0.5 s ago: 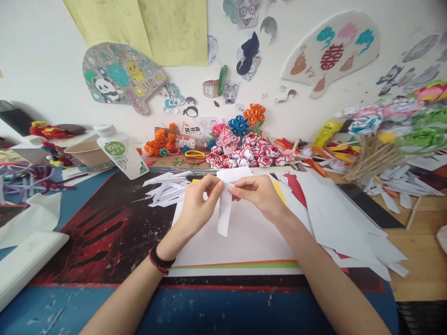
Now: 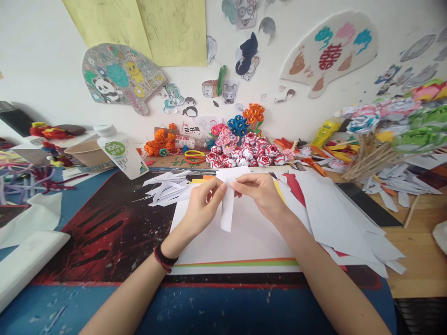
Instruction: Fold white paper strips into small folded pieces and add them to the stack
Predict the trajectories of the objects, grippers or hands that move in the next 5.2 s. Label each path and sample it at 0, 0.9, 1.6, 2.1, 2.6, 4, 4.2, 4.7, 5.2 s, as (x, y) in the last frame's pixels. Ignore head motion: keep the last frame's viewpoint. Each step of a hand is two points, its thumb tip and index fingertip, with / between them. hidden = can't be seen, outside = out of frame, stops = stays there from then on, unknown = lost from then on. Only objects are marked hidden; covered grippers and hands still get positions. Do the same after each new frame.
white paper strip: (229, 188) (230, 188) (242, 182) (244, 179) (236, 179) (226, 184) (228, 184) (229, 185) (230, 188)
left hand: (226, 185)/(226, 197) (227, 187)/(227, 198) (235, 195)/(233, 204) (224, 185)/(227, 196) (230, 189)/(228, 201) (217, 178)/(217, 180) (220, 180)/(221, 182) (222, 183)/(221, 185) (224, 184)/(221, 187)
right hand: (233, 185)/(232, 187) (232, 183)/(230, 181) (247, 169)/(245, 170) (254, 165)/(254, 167) (240, 176)/(230, 172) (227, 188)/(224, 189) (227, 186)/(224, 189) (227, 188)/(219, 180) (226, 189)/(228, 195)

